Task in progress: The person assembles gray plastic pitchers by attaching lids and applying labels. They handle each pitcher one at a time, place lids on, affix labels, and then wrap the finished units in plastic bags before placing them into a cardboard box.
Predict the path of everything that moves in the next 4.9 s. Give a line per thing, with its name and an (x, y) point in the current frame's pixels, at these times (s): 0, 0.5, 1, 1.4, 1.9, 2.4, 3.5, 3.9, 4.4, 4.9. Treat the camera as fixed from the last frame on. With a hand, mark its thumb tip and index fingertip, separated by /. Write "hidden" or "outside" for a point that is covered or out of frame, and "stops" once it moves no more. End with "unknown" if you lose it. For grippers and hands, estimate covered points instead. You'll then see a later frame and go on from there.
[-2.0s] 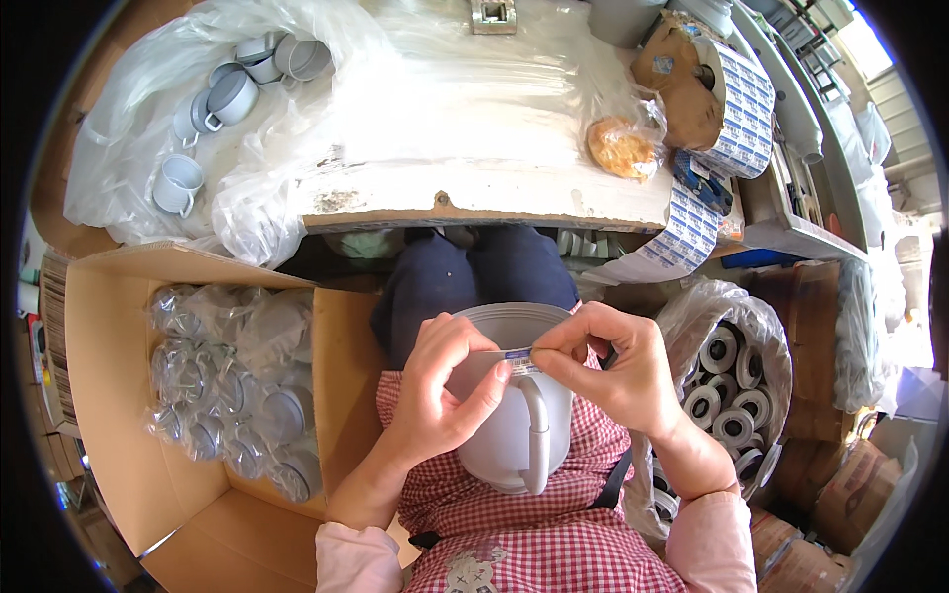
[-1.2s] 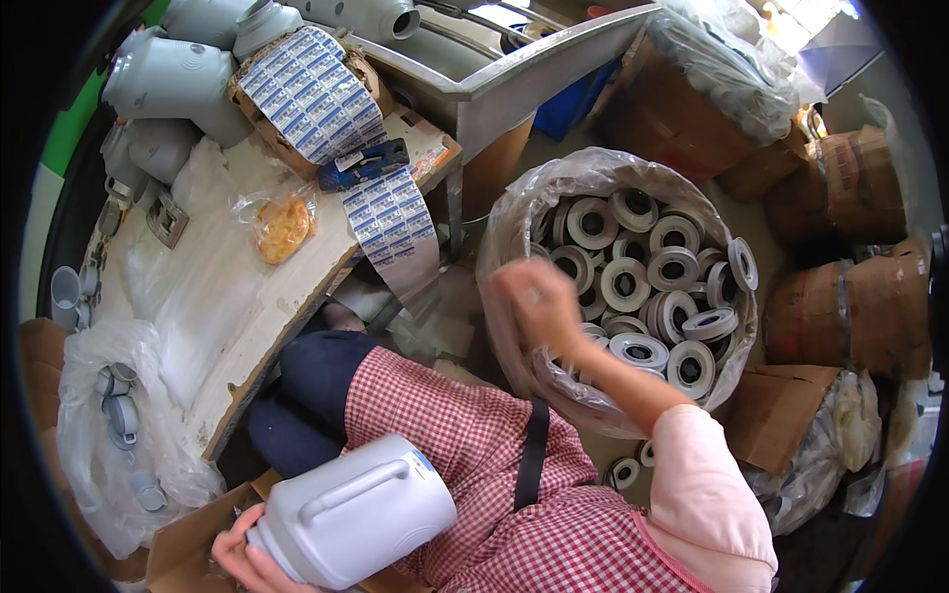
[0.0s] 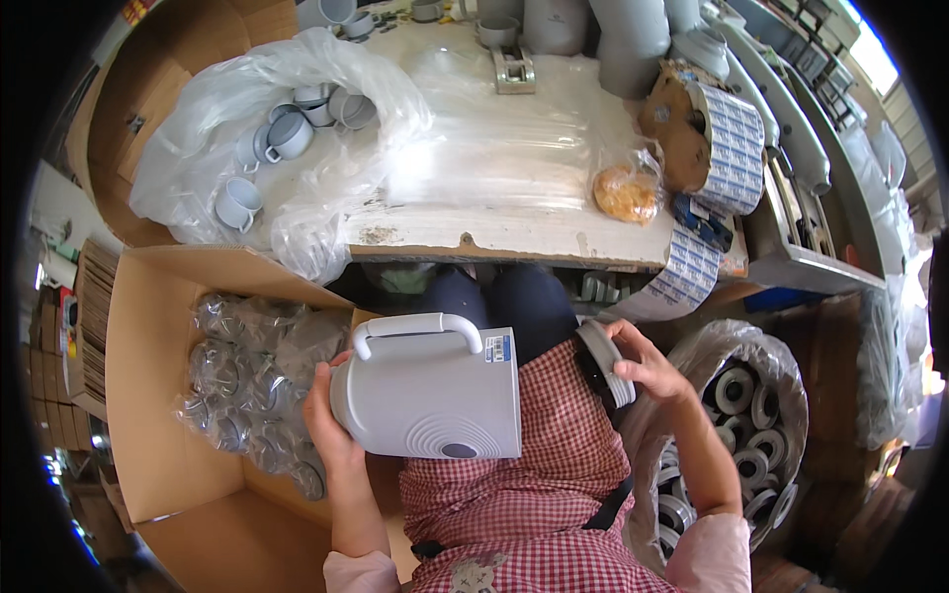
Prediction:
gray plastic pitcher: (430, 393) (466, 389) (514, 400) (499, 384) (494, 364) (505, 416) (517, 421) (516, 433) (507, 406) (505, 391)
gray threaded base ring: (605, 363) (565, 393) (592, 451) hidden hidden hidden hidden hidden hidden hidden
gray cup lid with handle: (353, 110) (353, 110) (353, 110) (353, 110) (304, 122) (557, 265) (524, 335) (516, 347) (508, 329) (500, 303)
small blue and white label: (498, 348) (536, 340) hidden hidden hidden hidden hidden hidden hidden hidden
left hand: (316, 367)/(346, 356) (347, 352)/(379, 341) (438, 375)/(428, 360) (367, 131)/(356, 124) (318, 150)/(332, 149) (470, 288)/(493, 272) (479, 331)/(503, 285) (464, 340)/(494, 315) (477, 288)/(486, 302) (474, 253)/(485, 233)
right hand: (601, 373)/(601, 345) (544, 459)/(568, 340) (617, 386)/(580, 381) (495, 410)/(477, 363) (556, 349)/(542, 317) (543, 303)/(567, 228) (509, 355)/(537, 302) (501, 369)/(527, 319) (480, 184)/(489, 173) (506, 161)/(510, 158)

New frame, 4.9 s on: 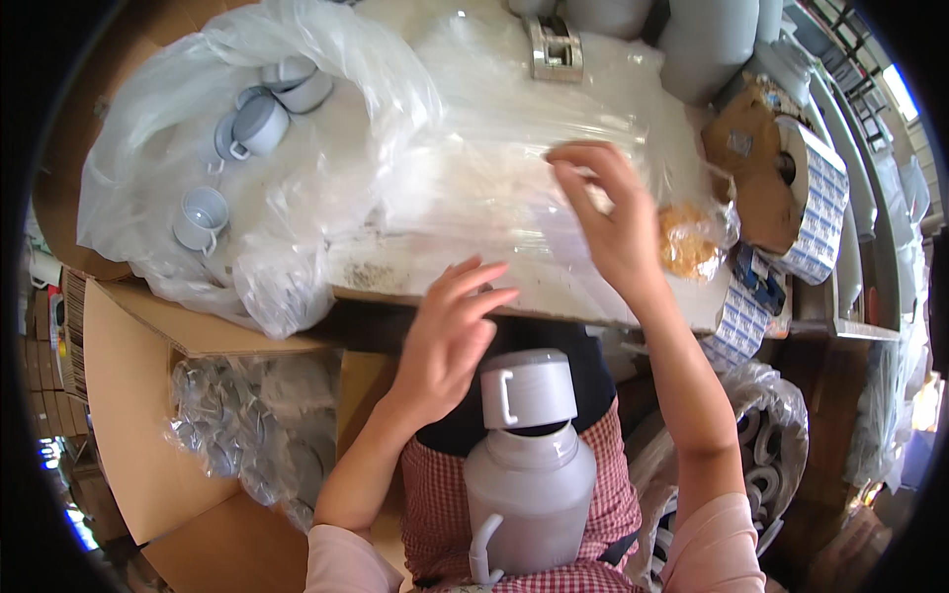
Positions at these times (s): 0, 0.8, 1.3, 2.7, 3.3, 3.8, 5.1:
gray plastic pitcher: (529, 501) (532, 536) (524, 529) (532, 535) (532, 567) (230, 548) hidden
gray cup lid with handle: (528, 390) (535, 437) (518, 445) (528, 430) (528, 481) (219, 499) hidden
clear plastic bag: (519, 215) hidden hidden (522, 362) (579, 470) (229, 540) hidden
left hand: (498, 322)/(513, 288) (478, 442)/(517, 387) (468, 422)/(502, 415) (417, 444)/(426, 474) (491, 567)/(512, 559) (206, 522)/(210, 522) (263, 437)/(265, 425)
right hand: (549, 190)/(553, 181) (541, 444)/(548, 383) (543, 383)/(535, 359) (587, 472)/(606, 344) (625, 556)/(622, 549) (641, 437)/(639, 443) (867, 308)/(894, 291)

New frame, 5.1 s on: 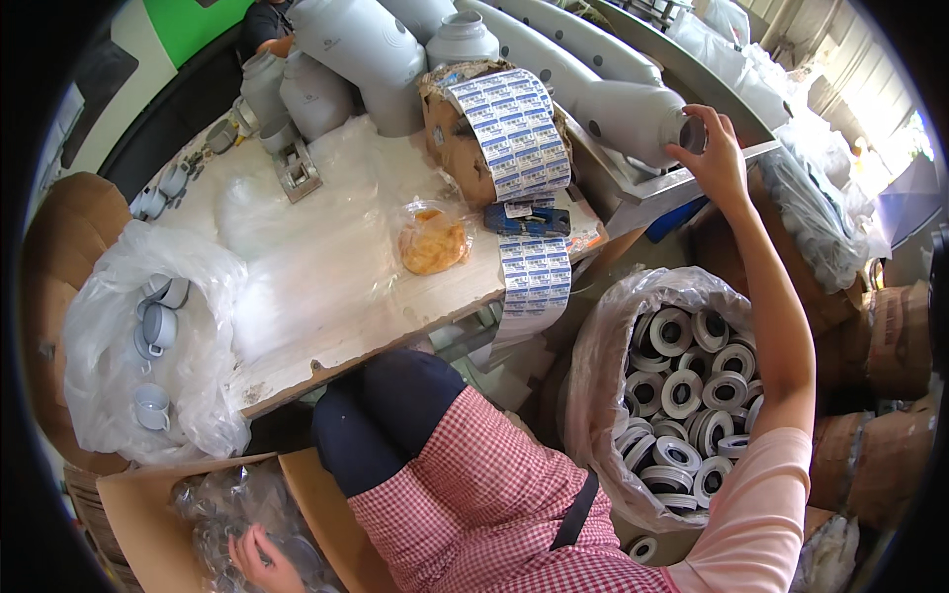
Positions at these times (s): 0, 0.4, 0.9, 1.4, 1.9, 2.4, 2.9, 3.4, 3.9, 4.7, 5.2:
gray plastic pitcher: (635, 122) (714, 132) (437, 465) (418, 487) (418, 491) (410, 502) (411, 500) (411, 500) (401, 482) (421, 514) (370, 496)
gray threaded base ring: hidden hidden hidden hidden hidden hidden hidden hidden hidden (538, 384) (424, 472)
small blue and white label: hidden hidden hidden (563, 301) (513, 387) (399, 471) (394, 468) (398, 465) (441, 485) (511, 510) (398, 438)
left hand: (253, 537)/(251, 529) (314, 504)/(316, 495) (290, 503)/(316, 444) (330, 448)/(346, 475) (377, 483)/(373, 483) (389, 487)/(377, 489) (396, 482)/(381, 486) (394, 477)/(376, 487) outside/(316, 522) (339, 513)/(331, 514) (272, 508)/(289, 489)
right hand: (675, 150)/(692, 111) (741, 219)/(756, 186) (560, 437)/(535, 423) (570, 312)/(575, 300) (537, 385)/(535, 376) (411, 464)/(411, 458) (408, 463)/(408, 457) (404, 460)/(412, 424) (466, 404)/(448, 427) (576, 434)/(587, 411) (456, 537)/(426, 403)

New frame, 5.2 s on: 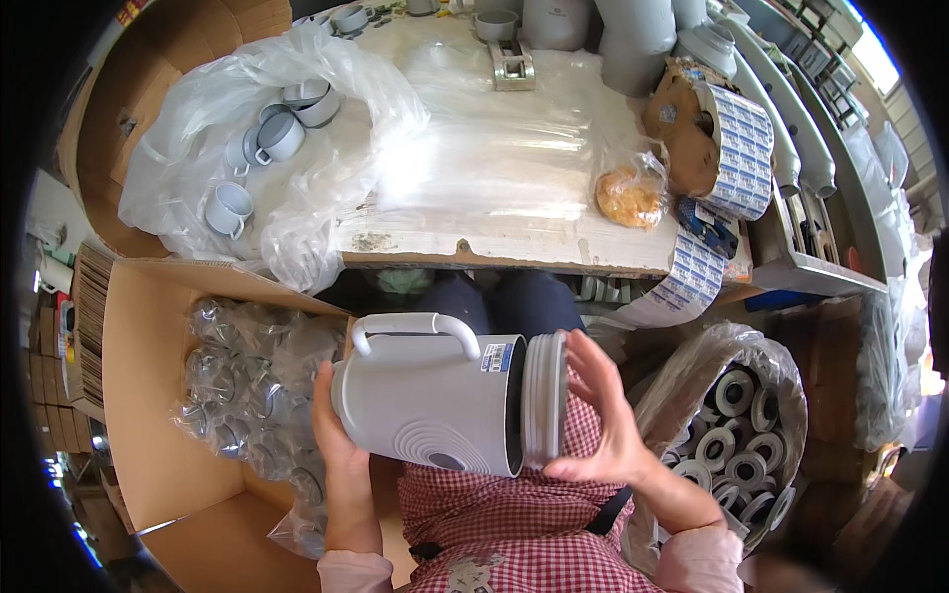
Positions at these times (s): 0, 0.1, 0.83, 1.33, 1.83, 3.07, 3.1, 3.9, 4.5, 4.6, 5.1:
gray plastic pitcher: (430, 400) (427, 397) (495, 409) (496, 446) (502, 445) (514, 418) (514, 418) (532, 468) (526, 459) (526, 463) (513, 474)
gray threaded base ring: (544, 400) (532, 399) (594, 423) hidden hidden hidden hidden hidden hidden hidden hidden
gray cup lid with handle: (279, 135) (279, 135) (279, 135) (279, 135) (279, 135) (486, 179) (519, 235) (538, 358) (533, 363) (535, 369) (510, 382)
small blue and white label: (497, 357) (498, 351) (580, 392) (569, 479) hidden hidden hidden hidden hidden hidden hidden
left hand: (318, 368)/(348, 355) (325, 364)/(354, 354) (372, 348)/(401, 343) (460, 351)/(462, 369) (490, 351)/(488, 362) (510, 180)/(441, 140) (529, 226)/(471, 175) (522, 421)/(510, 332) (517, 398)/(518, 315) (508, 386)/(525, 331) (472, 354)/(485, 353)
right hand: (541, 480)/(578, 335) (527, 494)/(569, 340) (564, 489)/(599, 363) (555, 438)/(558, 407) (570, 447)/(575, 420) (577, 332)/(605, 267) (561, 342)/(598, 264) (554, 371)/(549, 326) (570, 375)/(540, 322) (568, 383)/(541, 331) (519, 373)/(513, 343)

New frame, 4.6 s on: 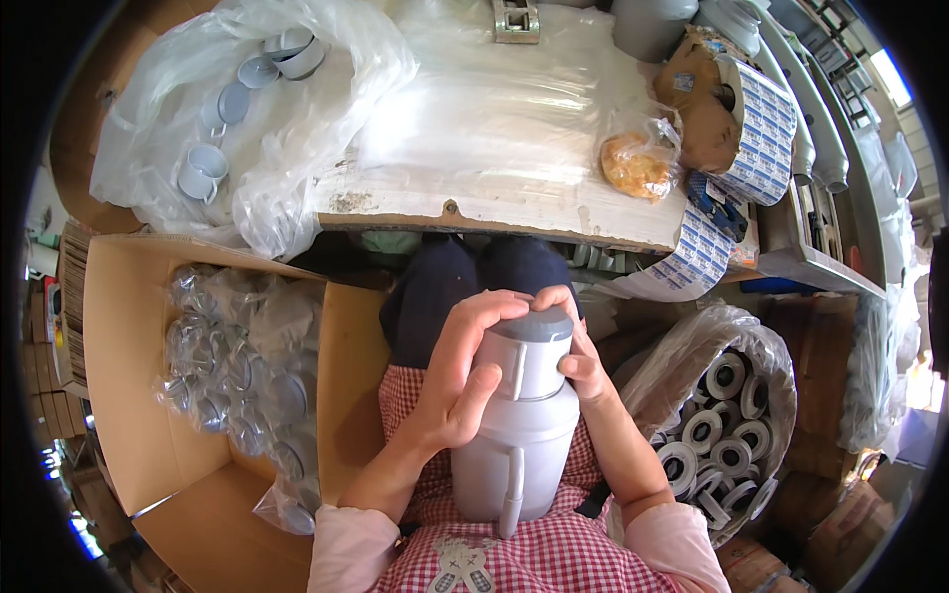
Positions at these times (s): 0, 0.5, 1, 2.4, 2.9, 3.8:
gray plastic pitcher: (513, 451) (498, 457) (496, 430) (496, 430) (491, 441) hidden
gray cup lid with handle: (526, 348) (498, 360) (481, 327) (481, 327) (433, 332) hidden
clear plastic bag: hidden hidden (471, 152) (479, 383) (471, 396) hidden
left hand: (496, 374)/(516, 308) (457, 331)/(471, 328) (415, 237)/(444, 258) (435, 522)/(447, 519) (459, 522)/(476, 500) (254, 455)/(249, 442)
right hand: (562, 367)/(533, 304) (508, 351)/(502, 316) (456, 149)/(463, 143) (557, 522)/(549, 512) (609, 476)/(612, 473) (656, 296)/(656, 291)

